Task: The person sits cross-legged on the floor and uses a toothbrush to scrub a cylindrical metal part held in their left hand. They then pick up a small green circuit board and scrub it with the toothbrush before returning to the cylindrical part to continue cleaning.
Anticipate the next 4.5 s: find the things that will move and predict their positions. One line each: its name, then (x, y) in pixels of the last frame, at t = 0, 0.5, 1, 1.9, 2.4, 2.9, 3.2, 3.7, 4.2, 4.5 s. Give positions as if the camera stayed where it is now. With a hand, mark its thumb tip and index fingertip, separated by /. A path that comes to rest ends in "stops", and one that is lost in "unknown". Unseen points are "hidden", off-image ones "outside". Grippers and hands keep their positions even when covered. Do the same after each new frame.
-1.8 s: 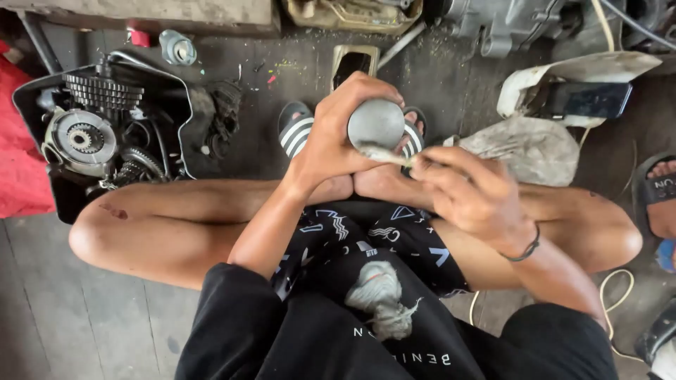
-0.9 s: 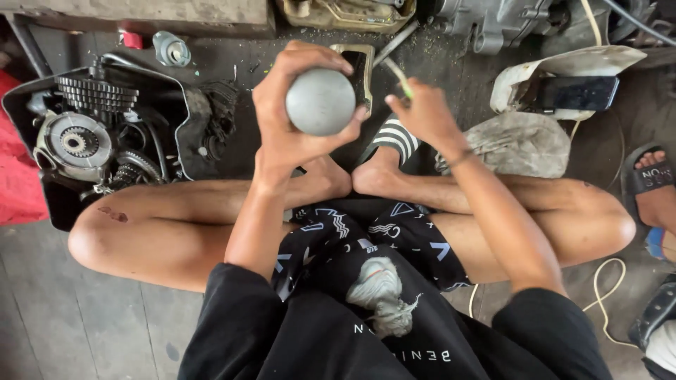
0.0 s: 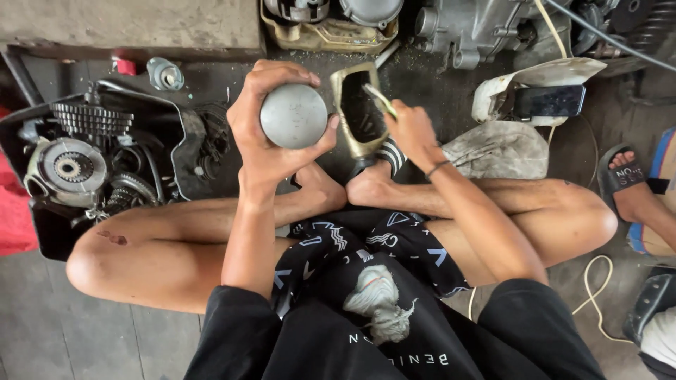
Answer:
grey cylindrical metal piston: (294, 116) (293, 110) (292, 109) (317, 110) (345, 112) (341, 111) (348, 110) (353, 123) (349, 117) (353, 116)
green and white toothbrush: (387, 104) (491, 9) outside outside (433, 91) (399, 24) (408, 108) (395, 118) (378, 150) (383, 143)
cut-open gold plastic oil bottle: (360, 109) (448, 12) outside outside hidden hidden hidden hidden hidden hidden
left hand: (336, 120)/(302, 81) (333, 116)/(300, 75) (330, 114)/(298, 75) (349, 114)/(326, 77) (370, 126)/(357, 84) (369, 127)/(353, 80) (367, 128)/(358, 88) (367, 145)/(363, 95) (371, 136)/(361, 92) (370, 136)/(366, 90)
right hand: (389, 116)/(394, 115) (478, 21)/(486, 16) outside outside (451, 68)/(422, 98) (389, 30)/(393, 36) (406, 122)/(403, 90) (403, 139)/(402, 107) (392, 154)/(363, 150) (405, 154)/(378, 133)

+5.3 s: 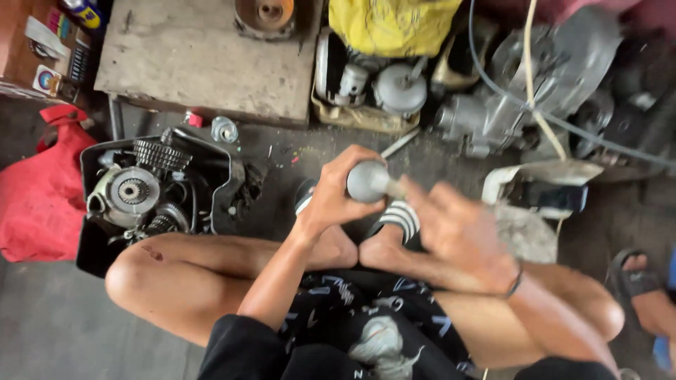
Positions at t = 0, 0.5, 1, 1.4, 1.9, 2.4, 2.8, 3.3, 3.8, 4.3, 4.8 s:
grey cylindrical metal piston: (368, 182) (368, 181) (372, 184) (366, 185) (350, 177) (339, 178) (331, 168) (330, 168) (341, 164) (370, 178) (378, 191)
green and white toothbrush: (398, 189) (387, 208) (393, 210) (404, 190) (407, 155) (394, 154) (398, 116) (395, 138) (391, 166) (386, 203) (394, 221)
scraper tool with silver handle: (397, 146) (397, 146) (397, 146) (397, 146) (397, 146) (388, 160) (353, 114) (331, 99) (311, 85) (311, 85) hidden
left hand: (383, 203)/(382, 164) (392, 201)/(385, 162) (394, 206)/(389, 166) (387, 200)/(384, 167) (376, 188)/(366, 160) (364, 186)/(351, 160) (359, 178)/(342, 147) (356, 172)/(339, 146) (366, 172)/(351, 143) (389, 198)/(383, 160) (395, 211)/(392, 172)
right hand: (373, 252)/(399, 174) (406, 222)/(383, 196) (411, 221)/(394, 196) (420, 205)/(404, 182) (410, 166)/(409, 157) (399, 163)/(399, 157) (406, 120)/(401, 108) unknown

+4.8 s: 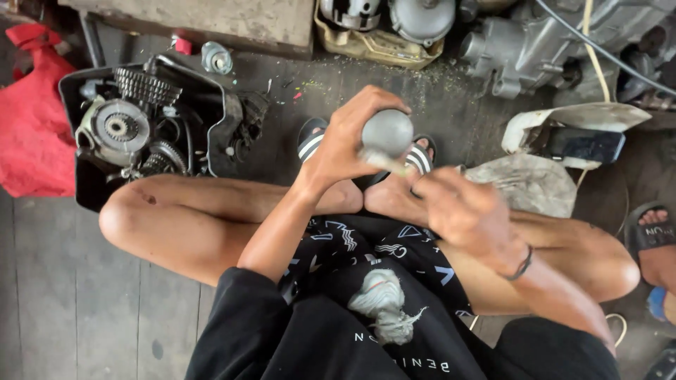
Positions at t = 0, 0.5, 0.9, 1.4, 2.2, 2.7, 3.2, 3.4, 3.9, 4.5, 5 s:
green and white toothbrush: (402, 170) (398, 172) (415, 165) (431, 151) (422, 173) (411, 176) (414, 173) (421, 168) (416, 167) (440, 149) (433, 157)
left hand: (404, 158)/(405, 112) (408, 149)/(402, 103) (411, 154)/(405, 109) (409, 156)/(409, 110) (405, 155)/(405, 109) (410, 154)/(408, 108) (417, 150)/(409, 112) (420, 151)/(412, 112) (418, 157)/(413, 115) (418, 156)/(413, 116) (413, 163)/(407, 116)
right hand: (404, 187)/(421, 156) (425, 182)/(409, 173) (446, 172)/(431, 163) (449, 172)/(436, 172) (414, 186)/(431, 159) (419, 182)/(430, 165) (447, 182)/(427, 177) (456, 184)/(438, 176) (450, 179)/(429, 171) (455, 173)/(440, 166) (450, 169)/(434, 160)

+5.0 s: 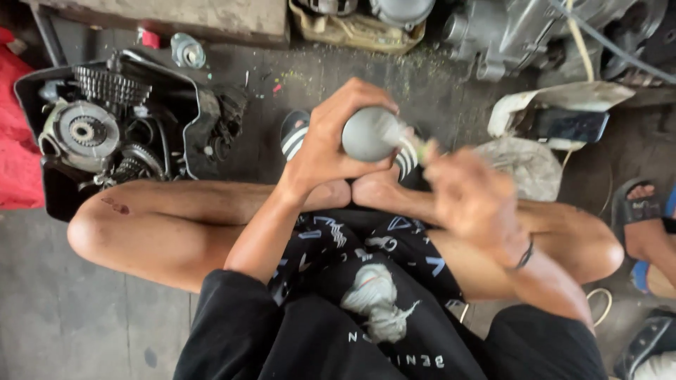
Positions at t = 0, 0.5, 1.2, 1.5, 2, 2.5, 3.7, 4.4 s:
grey cylindrical metal piston: (371, 134) (371, 135) (371, 131) (373, 133) (374, 126) (392, 125) (429, 192) (463, 200)
green and white toothbrush: (421, 152) (414, 167) (425, 148) (408, 166) (402, 156) (414, 163) (444, 230) (531, 206)
left hand: (401, 159)/(393, 110) (396, 158)/(394, 110) (403, 153)/(395, 105) (401, 156)/(393, 110) (390, 151)/(394, 100) (408, 154)/(417, 98) (459, 208)/(464, 158) (468, 242)/(523, 170)
right hand: (439, 164)/(422, 155) (423, 176)/(422, 159) (451, 172)/(435, 161) (416, 178)/(417, 156) (403, 175)/(415, 145) (438, 194)/(439, 158) (483, 258)/(463, 244) (534, 231)/(536, 240)

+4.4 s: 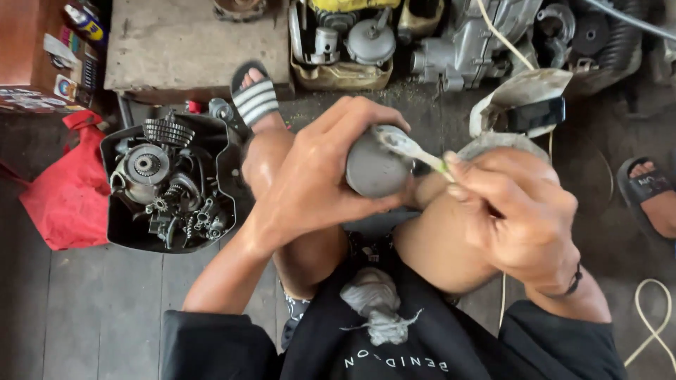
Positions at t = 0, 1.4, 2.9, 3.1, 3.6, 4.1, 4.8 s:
grey cylindrical metal piston: (378, 163) (377, 125) (363, 130) stops
green and white toothbrush: (441, 167) (423, 153) (413, 149) (402, 161) (415, 148) (431, 144) (428, 150)
left hand: (399, 201)/(402, 130) (403, 148)/(398, 90) (381, 157)/(378, 102) (381, 158)/(379, 105) (381, 161)/(380, 105) (382, 157)/(380, 97) (380, 159)/(376, 108)
right hand: (454, 188)/(448, 189) (446, 156)/(438, 153) (425, 170)/(416, 164) (421, 169)/(411, 155) (427, 166)/(420, 163) (436, 164)/(431, 164) (432, 172)/(430, 171)

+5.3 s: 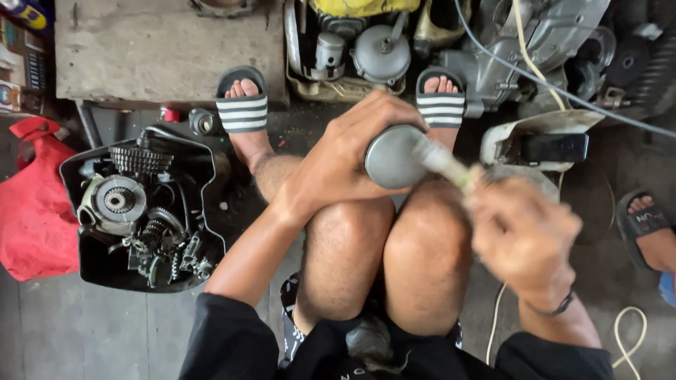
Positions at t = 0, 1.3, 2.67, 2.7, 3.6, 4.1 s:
green and white toothbrush: (466, 179) (473, 163) (452, 171) (459, 168) (457, 170) (461, 177)
right hand: (476, 190)/(472, 177) (479, 186)/(477, 174) (470, 186)/(467, 176) (466, 198)/(459, 186) (466, 199)/(460, 200) (467, 190)/(469, 179)

